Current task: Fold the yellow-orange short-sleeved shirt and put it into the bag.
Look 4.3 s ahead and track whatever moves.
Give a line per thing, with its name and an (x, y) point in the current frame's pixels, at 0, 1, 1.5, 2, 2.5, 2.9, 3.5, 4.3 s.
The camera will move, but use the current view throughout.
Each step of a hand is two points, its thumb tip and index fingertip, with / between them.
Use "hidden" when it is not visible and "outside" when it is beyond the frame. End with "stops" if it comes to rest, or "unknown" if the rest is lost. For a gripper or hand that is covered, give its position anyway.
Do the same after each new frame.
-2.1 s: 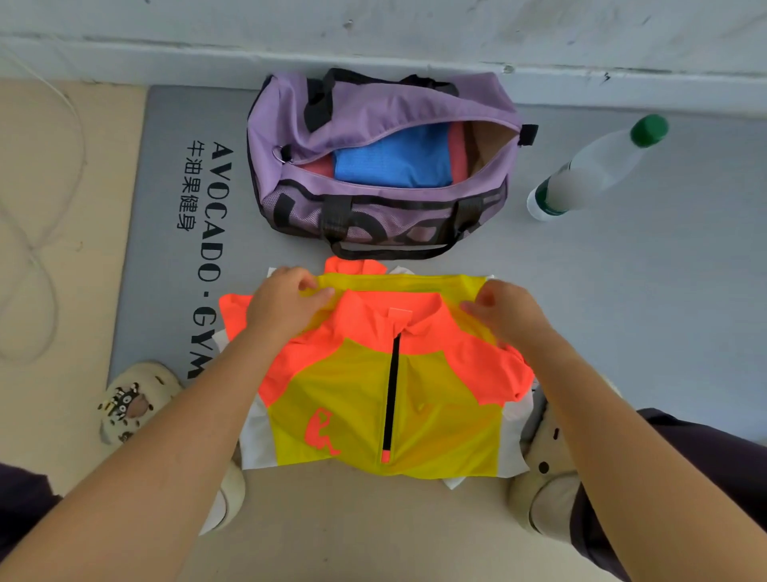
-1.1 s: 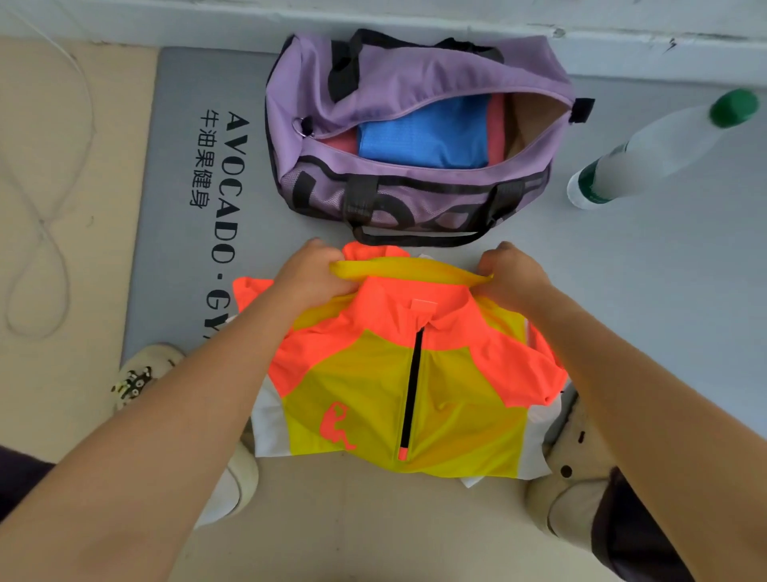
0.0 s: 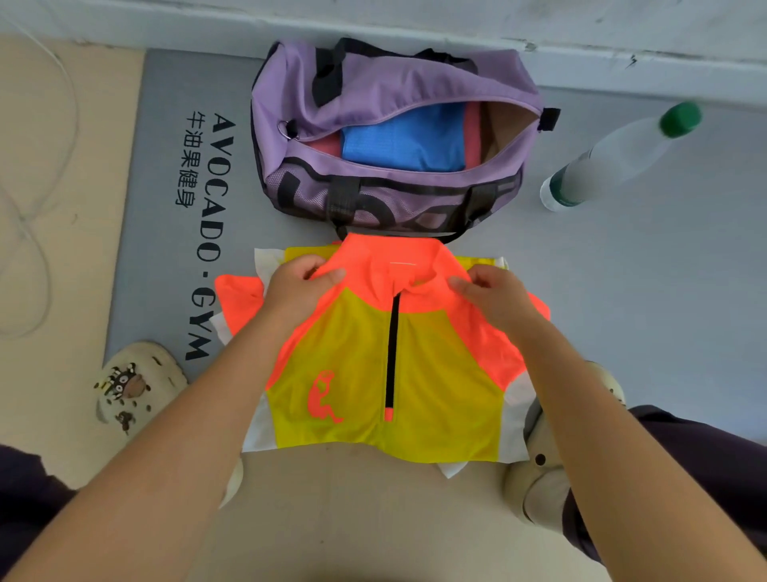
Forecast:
left hand: (341, 270)/(333, 280) (425, 365)/(421, 316) (362, 355)/(341, 339) (269, 415)/(243, 413) (263, 418)/(244, 406) (244, 327)/(208, 316) (226, 310)/(219, 314) (197, 332)/(174, 344)
right hand: (450, 278)/(470, 295) (501, 347)/(520, 332) (426, 351)/(440, 337) (372, 392)/(392, 336) (365, 388)/(389, 337) (341, 375)/(362, 312) stops

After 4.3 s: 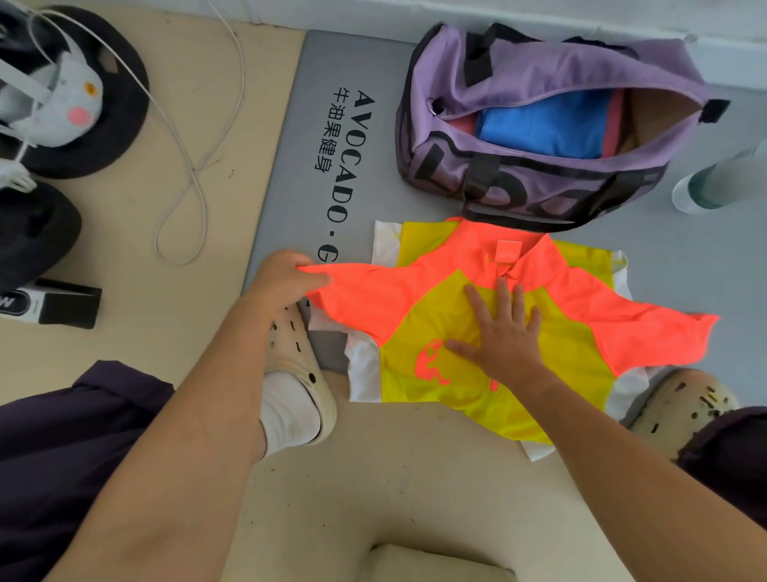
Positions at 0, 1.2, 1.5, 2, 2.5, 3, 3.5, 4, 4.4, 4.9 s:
yellow-orange short-sleeved shirt: (489, 324) (495, 331) (495, 328) (492, 324) (491, 323) (491, 324) (488, 327) (495, 328) (505, 329) (504, 327)
left hand: (329, 280)/(311, 287) (405, 304)/(387, 295) (403, 284)/(390, 270) (405, 260)/(398, 267) (386, 250)/(391, 235) (411, 258)/(405, 262) (541, 357)/(535, 310) (545, 359)/(535, 312) (574, 330)/(547, 329) (553, 343)/(546, 345)
right hand: (446, 340)/(473, 285) (477, 310)/(492, 319) (465, 345)/(481, 349) (477, 325)/(489, 341) (481, 311)/(487, 317) (484, 317)/(498, 320) (620, 303)/(634, 288) (659, 339)/(667, 333) (675, 322)/(698, 336) (603, 300)/(597, 308)

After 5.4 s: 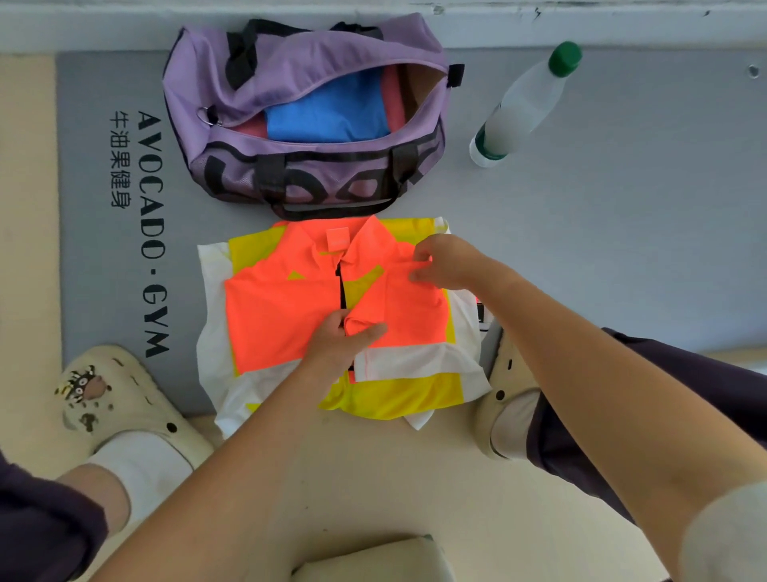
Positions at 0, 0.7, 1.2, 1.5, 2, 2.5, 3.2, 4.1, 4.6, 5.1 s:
yellow-orange short-sleeved shirt: (342, 318) (340, 319) (339, 319) (337, 320) (339, 322) (326, 327) (311, 321) (270, 329) (276, 333) (310, 347)
left hand: (381, 326)/(367, 319) (365, 331)/(357, 349) (401, 364)/(401, 337) (364, 330)/(353, 287) (381, 338)/(366, 310) (419, 333)/(418, 345) (356, 319)/(358, 306) (240, 350)/(235, 348) (261, 375)/(238, 376) (336, 310)/(354, 310)
right hand: (416, 275)/(425, 274) (432, 336)/(458, 342) (451, 333)/(473, 352) (435, 336)/(478, 318) (448, 352)/(460, 357) (416, 348)/(417, 353) (365, 247)/(379, 252) (327, 321)/(341, 336) (315, 309)/(325, 315) (343, 342)/(352, 345)

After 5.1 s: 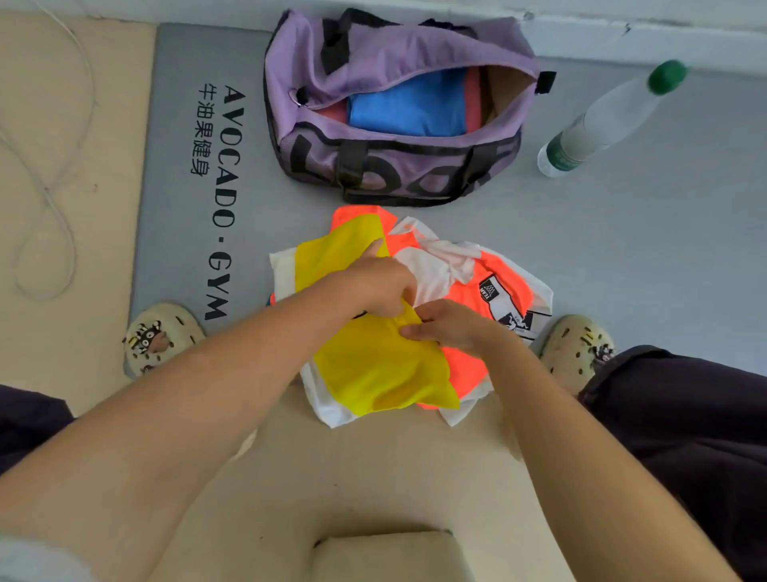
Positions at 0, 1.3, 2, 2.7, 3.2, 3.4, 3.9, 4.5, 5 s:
yellow-orange short-sleeved shirt: (366, 330) (409, 307) (411, 306) (395, 312) (389, 317) (389, 318) (385, 317) (413, 313) (396, 308)
left hand: (396, 298)/(411, 301) (334, 248)/(321, 255) (343, 290)/(334, 289) (325, 322)/(315, 336) (353, 344)/(346, 363) (371, 357)/(369, 373) (378, 351)/(373, 368) (381, 354)/(376, 365) (353, 326)/(347, 329)
right hand: (400, 330)/(405, 334) (496, 250)/(500, 256) (479, 287)/(497, 294) (447, 285)/(476, 286) (407, 317)/(419, 329) (416, 276)/(419, 267) (390, 268)/(412, 261) (440, 278)/(452, 272) (435, 269)/(436, 259)

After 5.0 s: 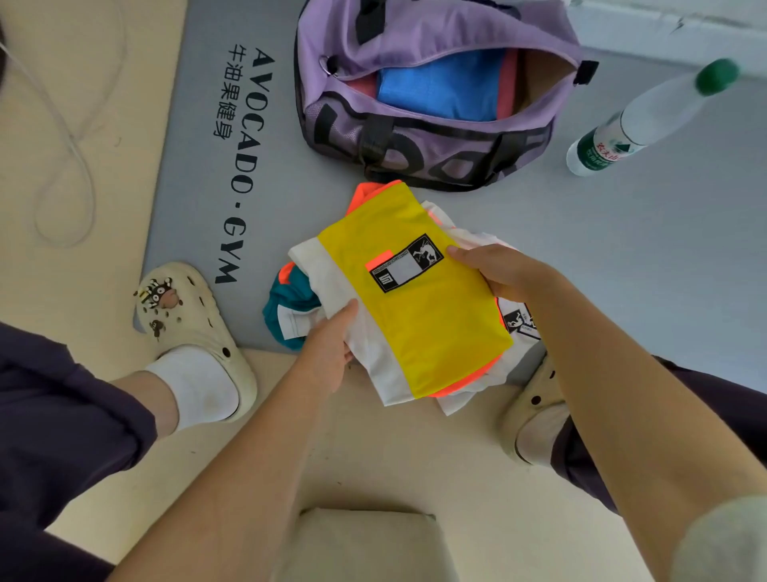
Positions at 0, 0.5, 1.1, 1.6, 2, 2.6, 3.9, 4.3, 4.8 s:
yellow-orange short-sleeved shirt: (404, 292) (408, 267) (416, 196) (416, 257) (399, 280) (471, 70) (438, 52) (463, 51) (463, 51)
left hand: (359, 304)/(353, 307) (343, 232)/(334, 223) (332, 157)/(336, 141) (344, 180)/(342, 184) (366, 269)/(355, 282) (407, 74)/(400, 64) (394, 49)/(377, 28) (405, 61)/(374, 30) (395, 112)/(386, 110)
right hand: (447, 256)/(449, 246) (492, 214)/(485, 208) (509, 177)/(503, 146) (500, 204)/(473, 202) (451, 262)/(448, 275) (540, 71)/(534, 89) (488, 58)/(499, 58) (478, 97)/(506, 122) (495, 153)/(501, 152)

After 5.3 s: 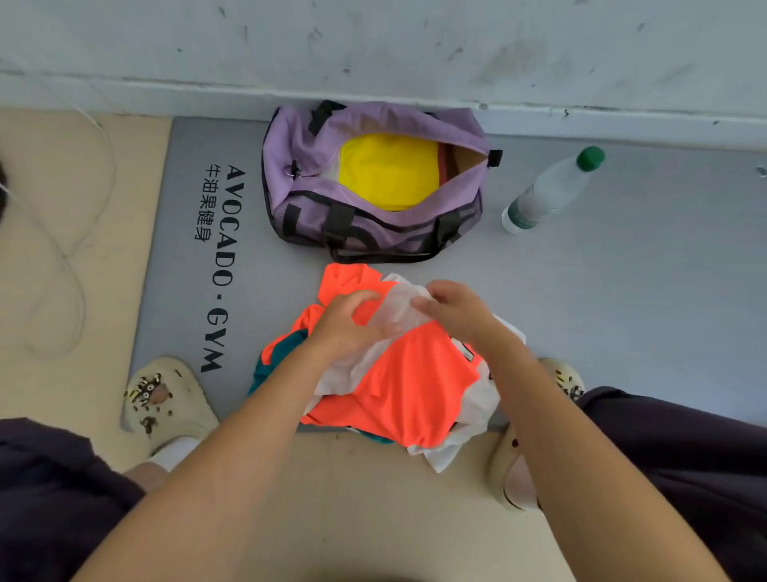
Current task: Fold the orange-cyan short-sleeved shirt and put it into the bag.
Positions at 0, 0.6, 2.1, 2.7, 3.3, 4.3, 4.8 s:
orange-cyan short-sleeved shirt: (389, 366) (390, 320) (440, 339) (394, 332) (383, 452) (448, 325) (356, 414)
left hand: (398, 326)/(384, 301) outside/(441, 117) unknown
right hand: (415, 302)/(428, 316) outside (704, 244)/(557, 245) (503, 266)/(441, 320) (451, 499)/(395, 400) (649, 274)/(570, 216) (561, 404)/(447, 377)

